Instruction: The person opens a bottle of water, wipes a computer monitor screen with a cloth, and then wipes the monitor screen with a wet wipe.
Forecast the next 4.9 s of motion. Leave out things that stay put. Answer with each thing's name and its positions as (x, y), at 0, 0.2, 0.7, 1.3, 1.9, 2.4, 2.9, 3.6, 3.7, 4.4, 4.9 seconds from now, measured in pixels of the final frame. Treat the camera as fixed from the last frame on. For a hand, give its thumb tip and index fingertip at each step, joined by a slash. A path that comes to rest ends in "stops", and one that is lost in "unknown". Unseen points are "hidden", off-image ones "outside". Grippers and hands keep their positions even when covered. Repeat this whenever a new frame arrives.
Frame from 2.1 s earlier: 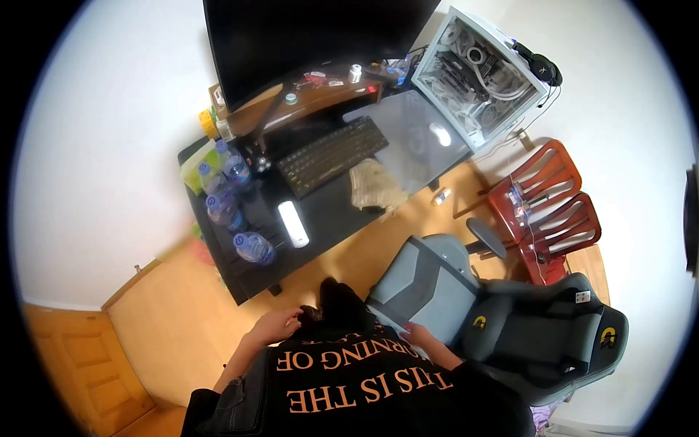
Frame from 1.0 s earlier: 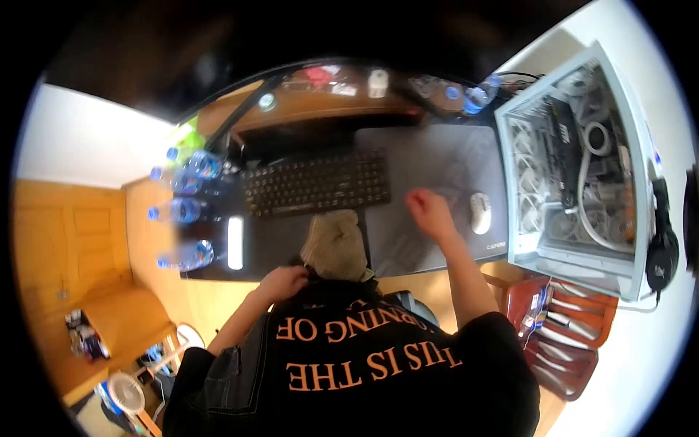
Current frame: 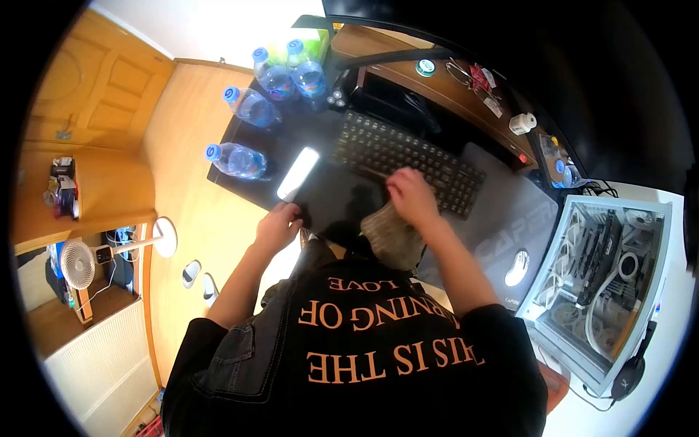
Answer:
olive-brown cloth: (392, 237) (392, 237) (392, 237) (392, 237) (392, 237) (392, 237) (392, 237) (400, 230) (406, 232) (398, 220) (408, 206)
black electric shaver: (341, 88) (341, 88) (341, 88) (344, 76) (370, 128) (501, 220) (500, 222) stops
left hand: (299, 222)/(296, 212) (296, 215)/(293, 209) (227, 305)/(231, 305) (253, 319)/(256, 320) (256, 319)/(260, 323) (232, 266)/(233, 270) (329, 202)/(329, 194) (389, 213)/(383, 213) (384, 203)/(383, 207) (410, 198)/(419, 198) (398, 184)/(415, 184)
right hand: (392, 186)/(392, 184) (396, 209)/(397, 207) (348, 116)/(352, 104) (328, 86)/(352, 71) (378, 132)/(373, 120) (502, 233)/(513, 223) (496, 241)/(506, 234) (431, 236)/(434, 233) (438, 238)/(440, 238) (412, 242)/(405, 224) (456, 235)/(445, 222)

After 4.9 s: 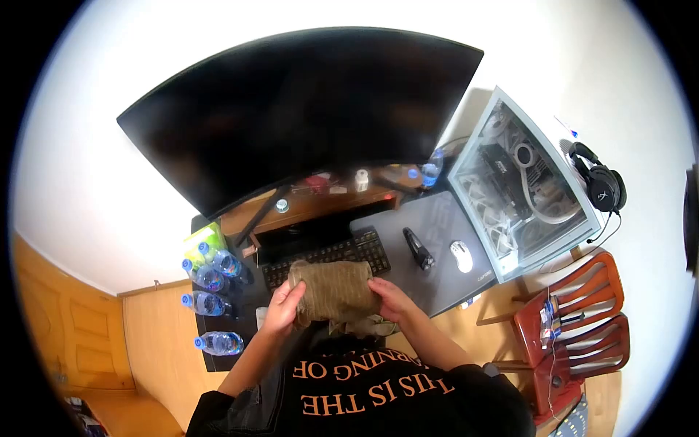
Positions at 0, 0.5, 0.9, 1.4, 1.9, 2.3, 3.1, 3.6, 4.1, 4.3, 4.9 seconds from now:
olive-brown cloth: (334, 293) (348, 307) (354, 311) (351, 314) (344, 313) (344, 306) stops
small white pill bottle: (362, 180) (362, 180) (362, 180) (362, 180) (362, 180) (362, 180) (357, 181) (272, 290) (238, 310) (239, 311) (234, 308)
thin-framed eyeglasses: (307, 188) (307, 188) (307, 188) (307, 188) (307, 188) (307, 188) (307, 188) (307, 188) (307, 188) (309, 189) (298, 291)
left hand: (301, 284)/(311, 277) (314, 316)/(314, 314) (286, 361)/(285, 362) (293, 376)/(297, 365) (299, 371)/(298, 368) (288, 382)/(290, 376) (290, 350)/(296, 339) (280, 297)/(269, 278) (246, 310)/(236, 303) (245, 312)/(235, 305) (275, 306)/(270, 292)
right hand: (369, 282)/(359, 281) (361, 299)/(363, 286) (377, 314)/(383, 290) (376, 308)/(367, 298) (363, 303)/(352, 287) (341, 263)/(339, 259) (354, 184)/(353, 172) (275, 292)/(267, 277) (324, 189)/(319, 181) (326, 188)/(322, 183) (316, 280)/(312, 278)

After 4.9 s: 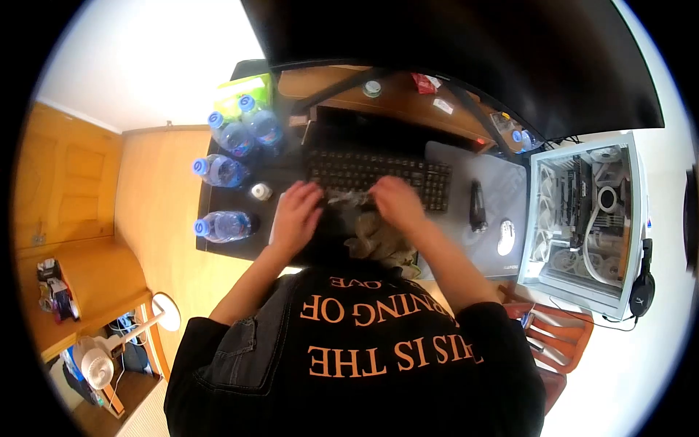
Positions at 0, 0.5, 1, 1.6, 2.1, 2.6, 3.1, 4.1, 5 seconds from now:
thin-framed eyeglasses: (348, 198) (317, 231) (275, 209) (267, 208) (270, 203) (268, 214) stops
bunch of small red and white packets: (426, 84) (426, 84) (426, 84) (423, 81) (440, 100) (431, 119) (416, 87) (417, 120) (450, 230)
left hand: (317, 211)/(319, 192) (304, 235)/(303, 232) (265, 227)/(264, 225) (266, 221)/(263, 220) (279, 224)/(278, 216) (289, 232)/(289, 223) (295, 225)/(295, 217) (332, 178)/(336, 171) (394, 189)/(400, 183)
right hand: (379, 197)/(375, 192) (334, 221)/(331, 218) (423, 116)/(425, 104) (428, 93)/(424, 84) (443, 108)/(444, 94) (439, 128)/(432, 115) (425, 97)/(419, 84) (429, 122)/(420, 109) (448, 234)/(452, 230)

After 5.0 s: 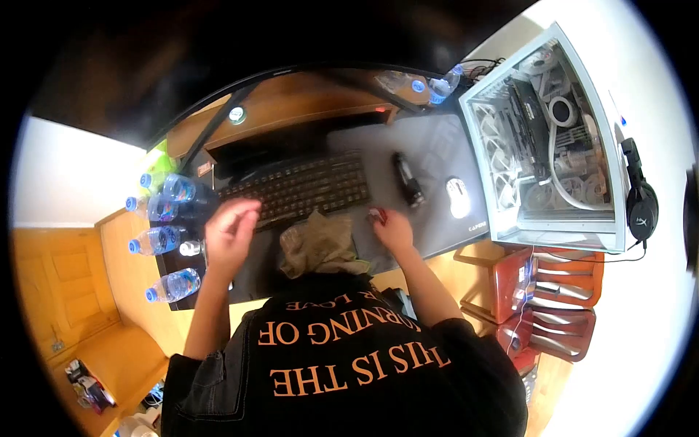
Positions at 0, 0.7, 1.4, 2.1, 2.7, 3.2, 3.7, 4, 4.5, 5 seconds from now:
clear water bottle with blue cap: (443, 86) (443, 86) (439, 87) (447, 141) (332, 246) (316, 255) (316, 258) (312, 259) (316, 263) (293, 258)
left hand: (251, 214)/(256, 205) (312, 239)/(313, 233) (326, 228)/(327, 222) (364, 227)/(365, 199) (341, 279)/(319, 227) (317, 293)/(294, 241) (305, 297)/(282, 246) (303, 295)/(278, 247) (307, 302)/(290, 248) (264, 328)/(273, 251)
right hand: (375, 222)/(380, 216) (416, 92)/(426, 85) (451, 63)/(458, 61) (467, 131)/(475, 119) (374, 259)/(370, 245) (341, 272)/(315, 262) (311, 275)/(286, 254) (304, 270)/(277, 257) (319, 263)/(291, 259) (279, 287)/(243, 246)

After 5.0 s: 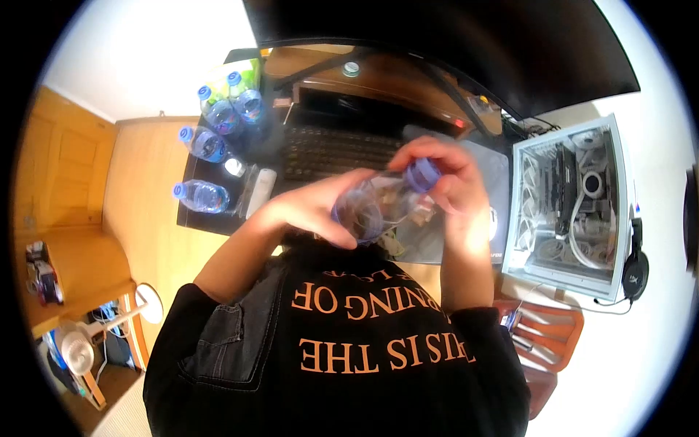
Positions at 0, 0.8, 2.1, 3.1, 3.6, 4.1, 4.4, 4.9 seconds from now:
clear water bottle with blue cap: (379, 203) (300, 200) (185, 191) (127, 135) (179, 157) (187, 164) stops
left hand: (351, 249)/(385, 182) (275, 233)/(338, 187) (192, 235)/(221, 165) (142, 150)/(123, 125) (190, 168)/(170, 152) (189, 175)/(175, 152) (59, 171)/(60, 146) (71, 286)/(64, 276)
right hand: (443, 192)/(411, 151) (349, 154)/(323, 131) (182, 122)/(165, 127) (183, 123)/(175, 110) (283, 157)/(281, 148) (291, 174)/(289, 163) (294, 179)/(292, 168) (305, 189)/(303, 178)

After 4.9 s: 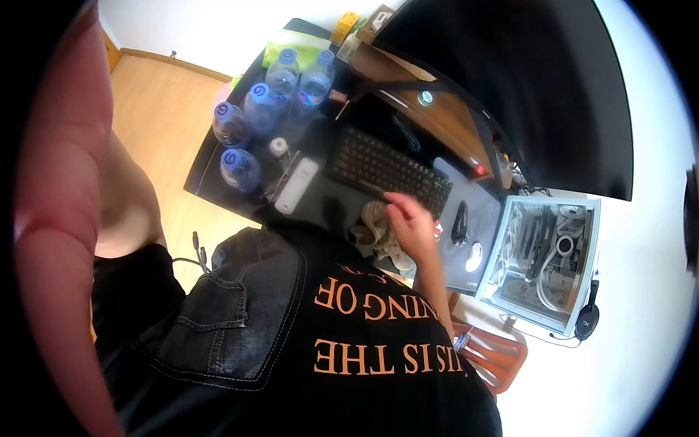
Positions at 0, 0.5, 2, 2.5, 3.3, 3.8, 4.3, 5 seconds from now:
olive-brown cloth: (379, 232) (379, 232) (379, 232) (379, 232) (380, 227) (370, 226) (367, 219) (364, 222)
left hand: (197, 378)/(304, 404) (214, 349)/(313, 342) outside/(416, 419) outside (400, 232)/(398, 231) (374, 232)/(359, 229) (378, 193)/(385, 191) (367, 210)/(367, 203)
right hand: (390, 207)/(388, 195) (395, 213)/(394, 202) (376, 237)/(373, 228) (384, 235)/(381, 227) (421, 258)/(420, 256) (415, 234)/(418, 237) (419, 253)/(425, 251) (416, 245)/(424, 228)

